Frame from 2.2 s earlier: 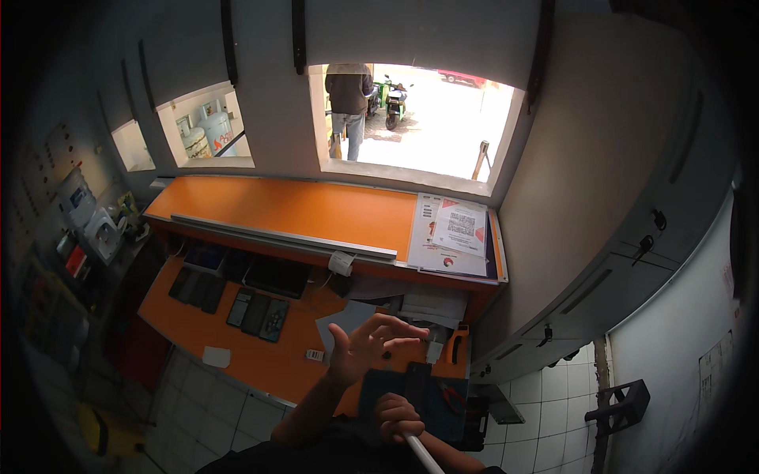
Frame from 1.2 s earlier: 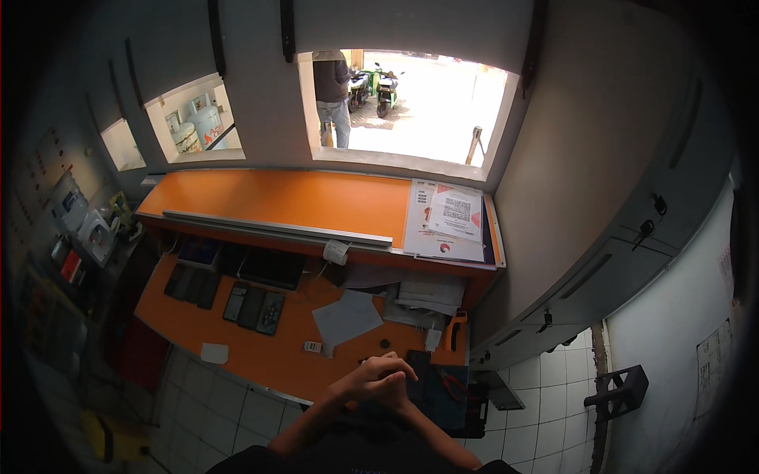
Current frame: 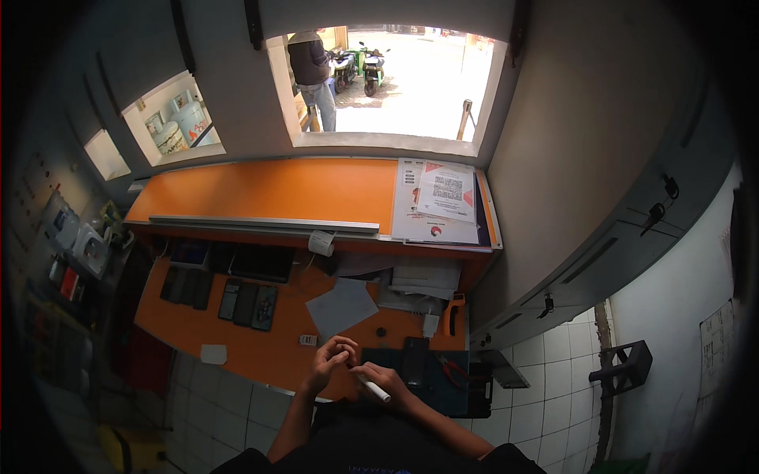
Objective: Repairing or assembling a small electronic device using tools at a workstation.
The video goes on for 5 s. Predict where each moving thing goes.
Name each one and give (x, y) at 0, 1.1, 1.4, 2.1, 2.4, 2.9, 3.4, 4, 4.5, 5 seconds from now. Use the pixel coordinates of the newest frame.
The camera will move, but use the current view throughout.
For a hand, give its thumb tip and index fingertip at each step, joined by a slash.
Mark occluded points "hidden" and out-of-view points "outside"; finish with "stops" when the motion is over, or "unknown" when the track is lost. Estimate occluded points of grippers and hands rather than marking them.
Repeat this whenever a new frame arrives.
white glue tube: (375, 389) (390, 393) (401, 403) (393, 386) (398, 408) (387, 387) (389, 384) (393, 389) (385, 399) (475, 398)
left hand: (347, 352)/(354, 344) (329, 347)/(351, 351) (337, 349)/(360, 354) (355, 347)/(376, 351) (358, 345)/(377, 350) (345, 341)/(367, 349) (347, 358)/(351, 360) (356, 366)/(355, 366) (353, 371)/(352, 372) (342, 363)/(341, 368)
right hand: (359, 380)/(354, 369) (377, 384)/(376, 378) (383, 393)/(379, 384) (385, 386)/(382, 382) (382, 393)/(371, 384) (380, 388)/(374, 377) (382, 378)/(378, 374) (380, 388)/(378, 380) (375, 389)/(374, 385) (461, 366)/(460, 368)

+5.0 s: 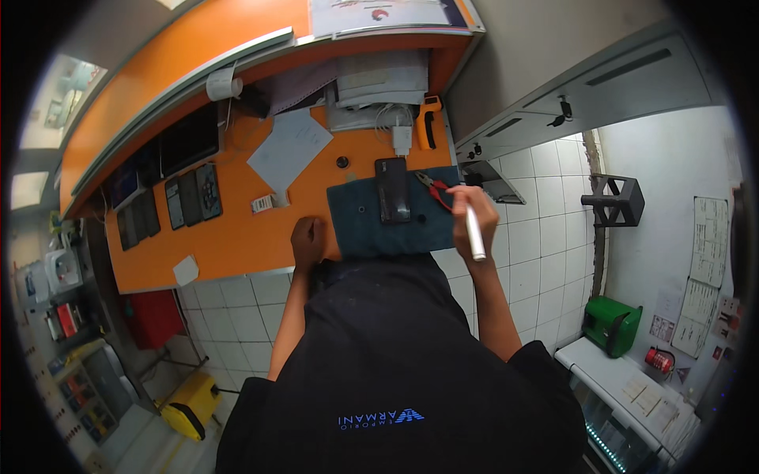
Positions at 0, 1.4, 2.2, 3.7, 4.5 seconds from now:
white glue tube: (473, 231) (479, 263) (417, 224) (360, 252) (341, 249)
left hand: (316, 217)/(318, 223) (319, 224)/(320, 229) (315, 213)/(326, 209) (353, 246)/(349, 274) (317, 234)/(345, 274)
right hand: (449, 193)/(447, 194) (469, 231)/(463, 240) (421, 219)/(420, 218) (420, 191)/(434, 185) (350, 184)/(360, 166)

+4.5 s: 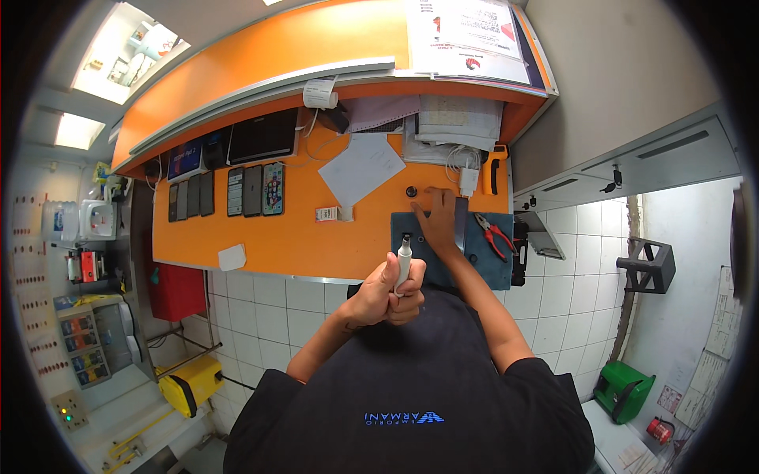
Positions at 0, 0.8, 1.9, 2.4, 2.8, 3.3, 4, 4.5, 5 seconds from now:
white glue tube: (403, 264) (389, 244) (468, 248) (468, 246) stops
small black screwdriver: (410, 191) (457, 187) (526, 224) (519, 219) (512, 217) (506, 214) stops
left hand: (385, 246)/(400, 289) (365, 232)/(391, 266) (434, 243)/(464, 284) (439, 248)/(470, 283) (454, 258)/(474, 280) (455, 257)/(480, 279) stops
right hand: (409, 208)/(422, 193) (452, 182)/(449, 172) (525, 227)/(518, 202) (525, 222)/(521, 200) (526, 220)/(526, 202) stops

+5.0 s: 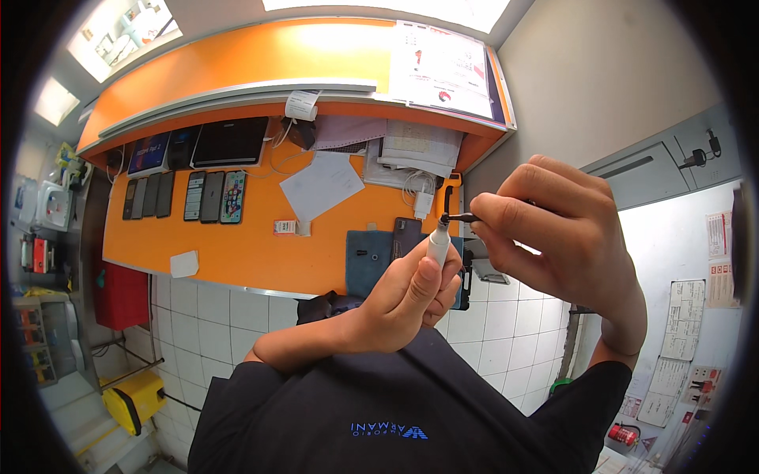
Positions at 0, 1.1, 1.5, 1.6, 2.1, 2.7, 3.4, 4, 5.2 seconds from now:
small black screwdriver: (472, 218) (489, 208) (486, 208) (487, 208) (493, 206) stops
left hand: (425, 255)/(442, 281) (440, 254)/(456, 253) (436, 252)/(461, 255) (431, 249)/(464, 257) (432, 251)/(458, 250) (446, 262)/(457, 240) (454, 266)/(447, 236) (457, 272)/(447, 236) (432, 257)/(449, 232)
right hand: (489, 228)/(491, 214) (497, 214)/(495, 199) (497, 214)/(495, 201) (499, 215)/(497, 203) (500, 211)/(496, 196) (499, 212)/(498, 199) (503, 212)/(500, 197) stops

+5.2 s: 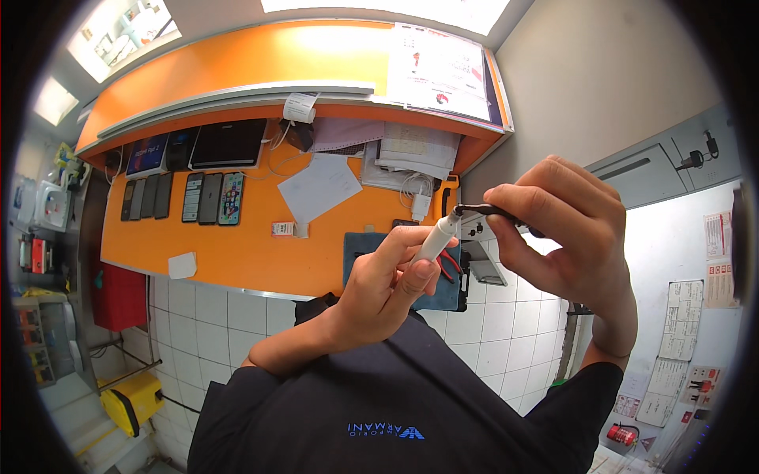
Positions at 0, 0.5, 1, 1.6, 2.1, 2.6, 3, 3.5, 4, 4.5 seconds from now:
white glue tube: (435, 241) (437, 242) (438, 241) (387, 259) (327, 254) (324, 256) (317, 247) (327, 255) (355, 252) (370, 261)
small black screwdriver: (491, 210) (494, 209) (496, 207) (489, 201) (368, 220) (363, 216) stops
black tube cap: (359, 254) (359, 254) (359, 254) (359, 254) (359, 254) (359, 254) (360, 254) (356, 242) (449, 194) (449, 217)
left hand: (429, 259)/(446, 234) (432, 260)/(446, 236) (434, 261)/(447, 234) (389, 268)/(395, 244) (333, 255)/(334, 251) (331, 253)/(332, 247) (327, 246)/(326, 243) (332, 252)/(333, 252) (350, 253)/(363, 239) (368, 266)/(381, 248)
right hand: (505, 216)/(498, 199) (503, 216)/(501, 201) (503, 213)/(503, 199) (478, 219)/(476, 201) (367, 220)/(366, 215) (368, 226)/(373, 216) (354, 261)/(355, 251) (351, 254)/(350, 242) (407, 237)/(410, 226) (413, 256)/(422, 238)

